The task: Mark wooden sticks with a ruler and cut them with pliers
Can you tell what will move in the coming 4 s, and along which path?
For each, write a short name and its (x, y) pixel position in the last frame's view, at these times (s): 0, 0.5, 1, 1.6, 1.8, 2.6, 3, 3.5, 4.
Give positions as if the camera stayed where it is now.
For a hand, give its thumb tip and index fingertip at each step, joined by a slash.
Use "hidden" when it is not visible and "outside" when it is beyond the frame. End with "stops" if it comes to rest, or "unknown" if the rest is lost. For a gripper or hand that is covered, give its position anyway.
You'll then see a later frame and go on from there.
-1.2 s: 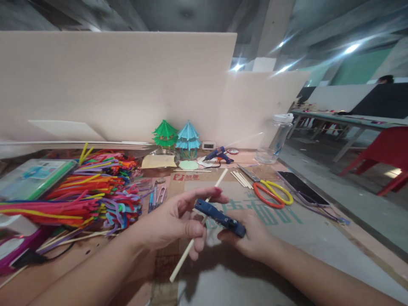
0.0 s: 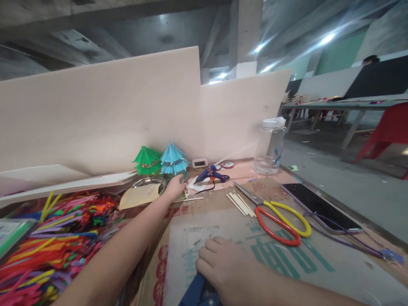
blue cutting pliers: (200, 293) (199, 298) (200, 295) (199, 292) (199, 295) (197, 293) outside (191, 302) (208, 253)
long wooden stick: (189, 199) (189, 199) (189, 199) (189, 199) (189, 199) (189, 199) (189, 199) (182, 200) (167, 225)
short wooden stick piece: (186, 190) (177, 177) (189, 184) (226, 203) (226, 223) (233, 198) (234, 204) stops
left hand: (191, 178)/(189, 177) (184, 176)/(182, 175) (189, 183)/(186, 180) (241, 208)/(231, 205) (242, 209)/(231, 197) (234, 190)/(230, 190) (189, 199)/(186, 194) (182, 208)/(179, 202) (140, 250)/(154, 252)
right hand: outside/(202, 277) outside/(201, 277) outside/(200, 276) outside/(197, 270) (203, 305)/(197, 269) (205, 303)/(199, 267) (207, 302)/(202, 274) (212, 289)/(204, 267) (228, 267)/(215, 245)

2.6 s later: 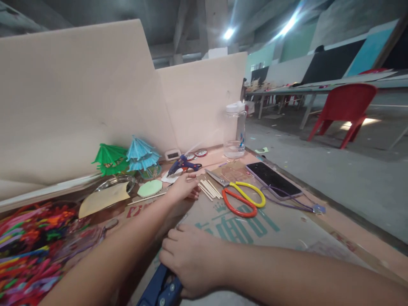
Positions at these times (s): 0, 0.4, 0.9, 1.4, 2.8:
blue cutting pliers: (162, 287) (154, 305) (156, 297) (172, 246) (186, 280)
long wooden stick: (147, 199) (147, 199) (145, 200) (106, 235) outside
left hand: (202, 180)/(200, 180) (157, 197)/(156, 191) (146, 207)/(144, 202) (76, 266)/(101, 263) outside
right hand: (170, 294)/(165, 262) (172, 292)/(169, 267) (177, 279)/(170, 261) (190, 255)/(177, 238) (198, 258)/(187, 240)

